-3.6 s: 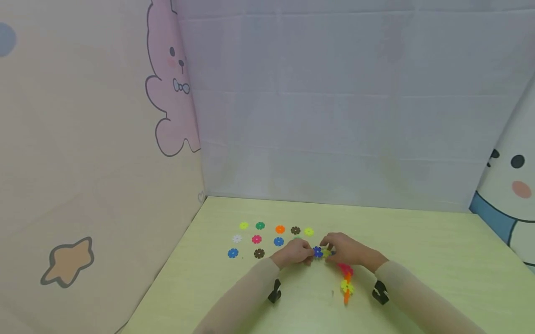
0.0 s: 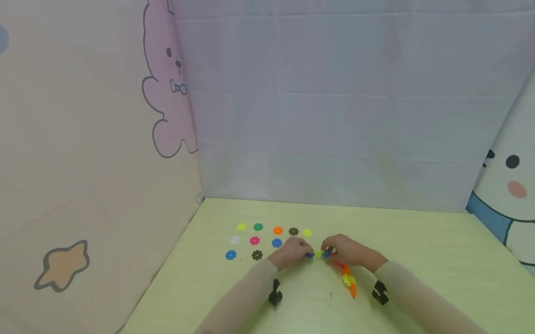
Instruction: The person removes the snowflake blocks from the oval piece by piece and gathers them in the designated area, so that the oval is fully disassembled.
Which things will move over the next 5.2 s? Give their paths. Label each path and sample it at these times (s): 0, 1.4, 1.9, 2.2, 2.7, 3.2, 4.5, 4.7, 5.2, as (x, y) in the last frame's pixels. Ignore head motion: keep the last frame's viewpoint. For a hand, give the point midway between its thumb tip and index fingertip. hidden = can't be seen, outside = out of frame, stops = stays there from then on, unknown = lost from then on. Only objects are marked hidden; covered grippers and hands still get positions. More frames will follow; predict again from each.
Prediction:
dark blue snowflake block: (310, 255) (297, 260) stops
left hand: (311, 253) (295, 259) (292, 256) (297, 253) (309, 253) (314, 255) stops

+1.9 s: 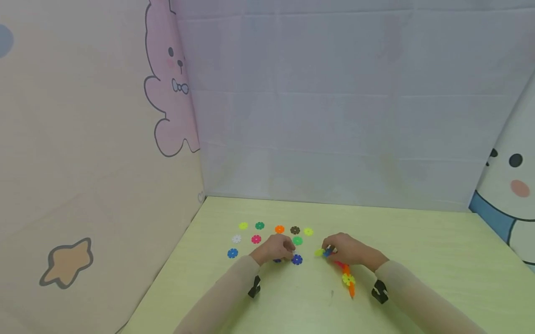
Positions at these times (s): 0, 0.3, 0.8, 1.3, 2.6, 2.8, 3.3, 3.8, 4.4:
yellow snowflake block: (319, 252) (319, 252) (318, 251) (319, 250) (319, 250) (318, 250) (315, 250) (297, 226) (305, 237)
left hand: (294, 255) (298, 251) (310, 252) (315, 254) (318, 253) (317, 253) (315, 252) (299, 228) (304, 237)

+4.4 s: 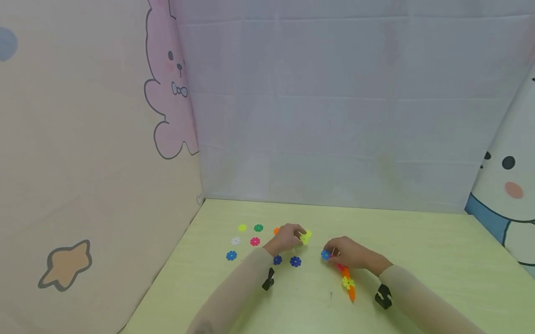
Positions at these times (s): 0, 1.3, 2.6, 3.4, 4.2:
pink snowflake block: (341, 267) (341, 267) (341, 267) (340, 267) (333, 258)
left hand: (303, 239) (305, 243) (311, 256) (318, 260) (315, 256)

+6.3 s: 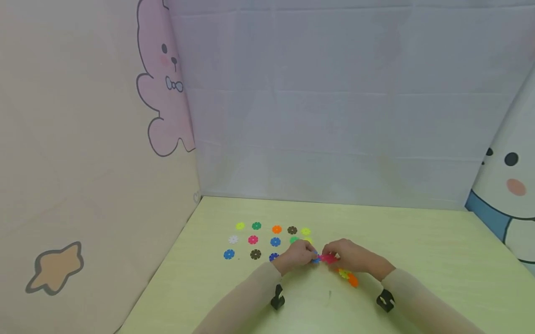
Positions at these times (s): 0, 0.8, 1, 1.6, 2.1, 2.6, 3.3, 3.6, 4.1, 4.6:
light blue snowflake block: (316, 259) (301, 253) (291, 256) (270, 267) (258, 273) stops
left hand: (316, 257) (300, 251) (290, 253) (269, 265) (258, 273) (256, 271) (270, 262) (293, 259) (313, 260) (314, 261)

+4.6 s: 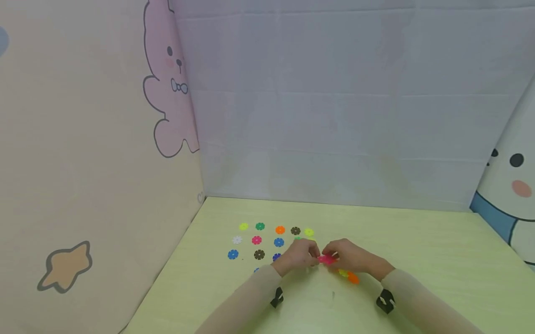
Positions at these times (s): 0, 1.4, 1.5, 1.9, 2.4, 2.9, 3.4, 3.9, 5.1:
pink snowflake block: (322, 259) (323, 253) (323, 252) (321, 253) (312, 248) (295, 245) (285, 264) (286, 276) (285, 277)
left hand: (317, 261) (323, 257) (323, 256) (320, 255) (312, 251) (295, 245) (285, 264) (285, 275) (286, 266)

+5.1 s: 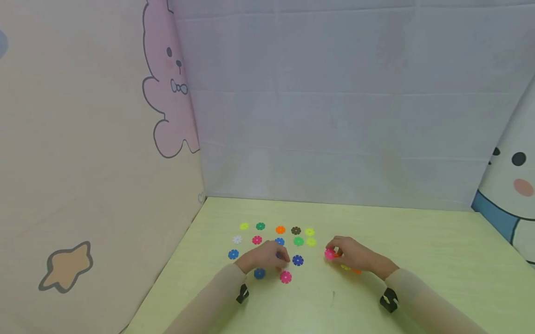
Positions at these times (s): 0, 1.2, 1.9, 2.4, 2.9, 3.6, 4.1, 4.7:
pink snowflake block: (330, 254) (323, 254) (321, 253) (317, 253) (316, 254) (315, 255) (313, 256) (310, 251)
orange and yellow snowflake chain: (346, 267) (336, 257) stops
left hand: (286, 266) (318, 257) (316, 254) (313, 254) (314, 254) (316, 253) (314, 254) (311, 250)

